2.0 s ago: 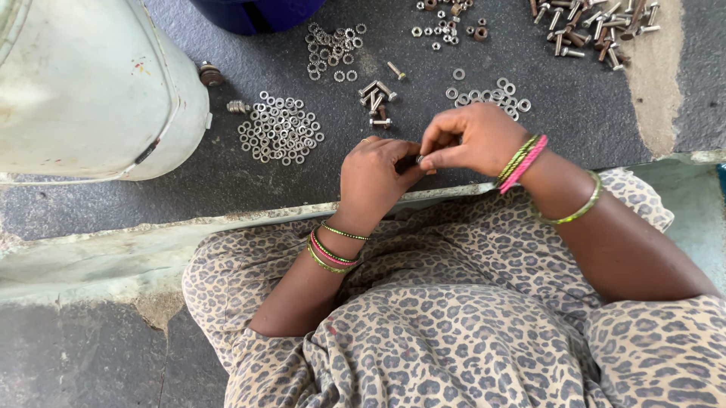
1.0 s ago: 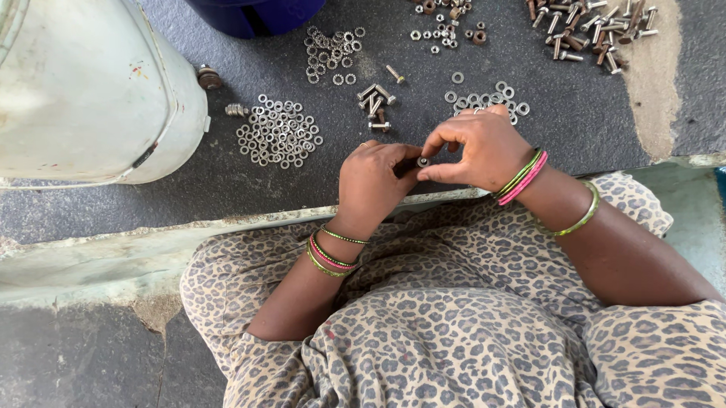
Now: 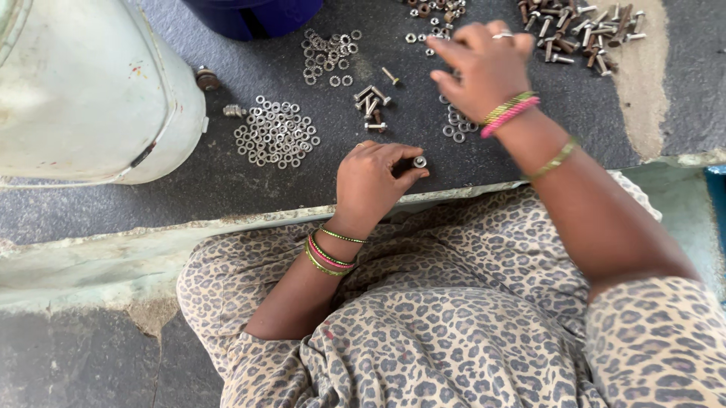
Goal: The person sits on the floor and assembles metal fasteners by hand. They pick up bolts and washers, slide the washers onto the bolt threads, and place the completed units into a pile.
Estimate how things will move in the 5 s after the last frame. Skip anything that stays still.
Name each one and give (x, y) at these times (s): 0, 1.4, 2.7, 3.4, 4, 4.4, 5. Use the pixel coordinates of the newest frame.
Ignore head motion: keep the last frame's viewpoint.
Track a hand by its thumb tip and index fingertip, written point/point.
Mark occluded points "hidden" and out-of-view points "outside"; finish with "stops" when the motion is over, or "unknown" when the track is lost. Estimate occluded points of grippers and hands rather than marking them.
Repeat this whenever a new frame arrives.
right hand: (438, 77)/(438, 52) (426, 174)/(423, 165) (423, 172)/(431, 164) (431, 170)/(428, 165) (422, 174)/(433, 155) (419, 170)/(429, 155) (441, 170)/(441, 162)

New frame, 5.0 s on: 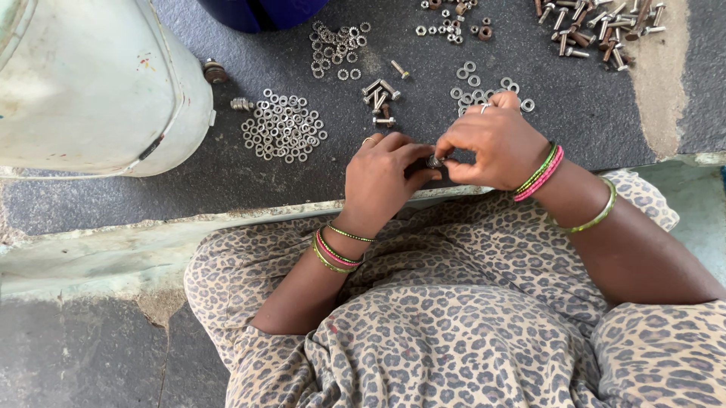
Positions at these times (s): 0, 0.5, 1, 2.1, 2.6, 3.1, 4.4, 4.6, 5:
steel bolt with stacked washers: (434, 162) (429, 170) (422, 166) (422, 156) (418, 149) (418, 147) (422, 148) (360, 105) (228, 88)
small steel hex nut: (436, 161) (437, 164) (430, 161) (430, 151) (426, 143) (426, 142) (426, 145) hidden hidden
left hand: (438, 175)/(428, 151) (427, 189)/(418, 166) (418, 175)/(417, 163) (416, 165)/(415, 152) (411, 157)/(412, 145) (409, 156)/(411, 143) (420, 159)/(417, 143) (357, 127)/(360, 126) (231, 101)/(229, 98)
right hand: (447, 165)/(447, 157) (444, 173)/(443, 159) (439, 159)/(442, 163) (445, 151)/(438, 145) (421, 111)/(405, 69) (438, 96)/(422, 71) (420, 132)/(433, 136) (410, 116)/(416, 101) (419, 92)/(413, 80)

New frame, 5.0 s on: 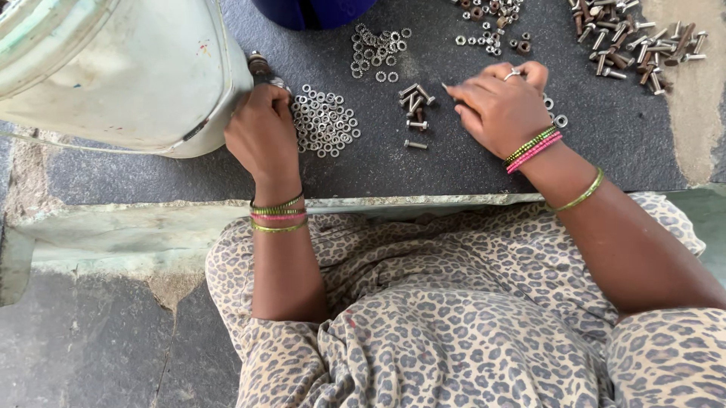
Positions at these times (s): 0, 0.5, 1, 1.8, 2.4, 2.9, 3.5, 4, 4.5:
steel bolt with stacked washers: (278, 85) (293, 86) stops
steel hex bolt: (448, 88) (476, 107) (453, 161) (458, 164) (465, 169) (463, 169) (470, 169) (477, 168) (472, 175)
flat steel washer: hidden hidden hidden hidden hidden hidden (518, 120) (480, 168) (471, 176)
left hand: (280, 98)/(279, 94) (293, 89)/(300, 70) (451, 167)/(461, 166) (461, 170)/(466, 168) (465, 173)/(468, 174) (466, 174)/(466, 175) (470, 178)/(471, 164) (469, 177)/(468, 163) (474, 186)/(474, 154)
right hand: (461, 107)/(456, 94) (482, 121)/(486, 125) (523, 120)/(526, 79) (477, 139)/(479, 125) (501, 148)/(499, 124) (515, 129)/(510, 116) (536, 126)/(519, 118) (489, 172)/(474, 163) (482, 171)/(480, 154)

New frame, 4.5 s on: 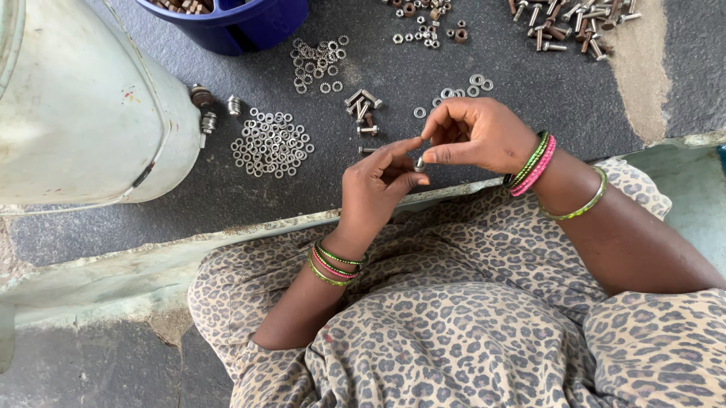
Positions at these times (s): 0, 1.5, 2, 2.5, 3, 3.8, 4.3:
flat steel washer: hidden hidden hidden hidden (460, 99) (423, 148) (424, 154)
right hand: (428, 159)/(427, 142) (451, 115)/(447, 99) (453, 105)/(447, 89) (461, 113)/(454, 94) (469, 104)/(459, 94) (435, 144)/(419, 136) (436, 147)/(422, 142)

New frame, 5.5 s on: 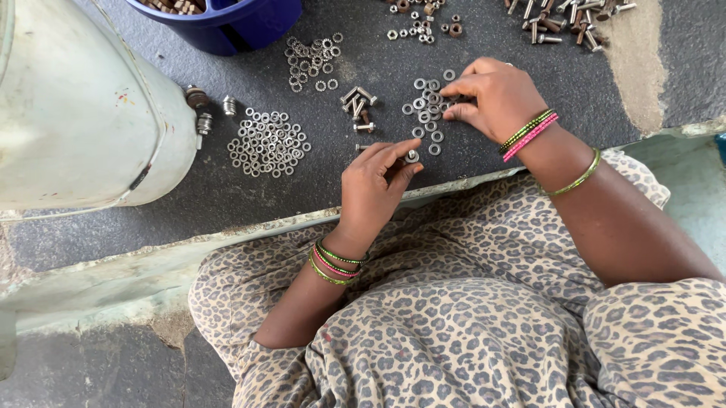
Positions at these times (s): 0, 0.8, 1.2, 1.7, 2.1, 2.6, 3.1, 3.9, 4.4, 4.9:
flat steel washer: hidden (464, 96) (428, 138) (406, 150) (406, 145) (411, 140) (411, 142) (418, 139) (414, 147) (411, 149)
left hand: (420, 167)/(416, 140) (424, 169)/(417, 142) (423, 168)/(417, 142) (419, 164)/(408, 147) (419, 164)/(408, 153) (419, 165)/(412, 146) (418, 165)/(411, 146) (415, 166)/(413, 142) stops
right hand: (446, 116)/(446, 92) (469, 97)/(465, 88) (442, 135)/(432, 127) (412, 151)/(405, 142) (411, 143)/(407, 136) (420, 135)/(414, 131) (420, 138)/(414, 131) (422, 150)/(432, 138) (418, 150)/(426, 140) (442, 58)/(445, 50)

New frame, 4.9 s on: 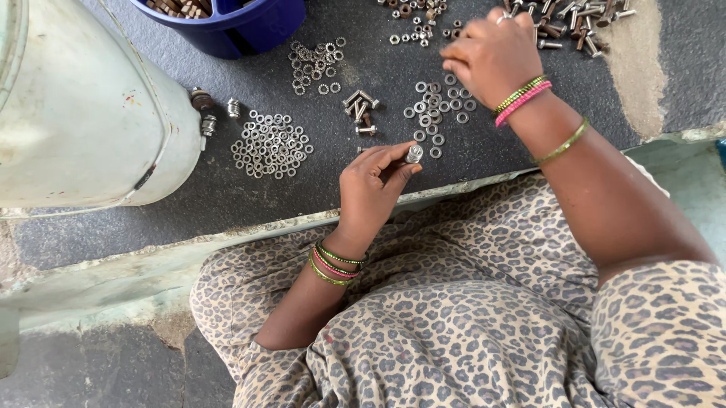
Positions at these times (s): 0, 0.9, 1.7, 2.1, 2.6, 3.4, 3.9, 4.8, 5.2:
steel hex bolt: (414, 154) (417, 158) (419, 159) (417, 160) (414, 160) (416, 159) (362, 134) (235, 121) (235, 121)
left hand: (418, 167)/(414, 142) (418, 167)/(409, 151) (419, 170)/(412, 153) (419, 170)/(413, 152) (414, 167)/(413, 147) (417, 169)/(412, 150) (358, 139)/(357, 126) (347, 147)/(345, 138) (370, 159)/(367, 149)
right hand: (446, 63)/(449, 56) (429, 157)/(422, 147) (428, 162)/(428, 147) (419, 162)/(428, 148) (418, 154)/(428, 144) (422, 151)/(427, 145) (430, 149)/(434, 67) (438, 102)/(429, 95) (420, 138)/(419, 108)

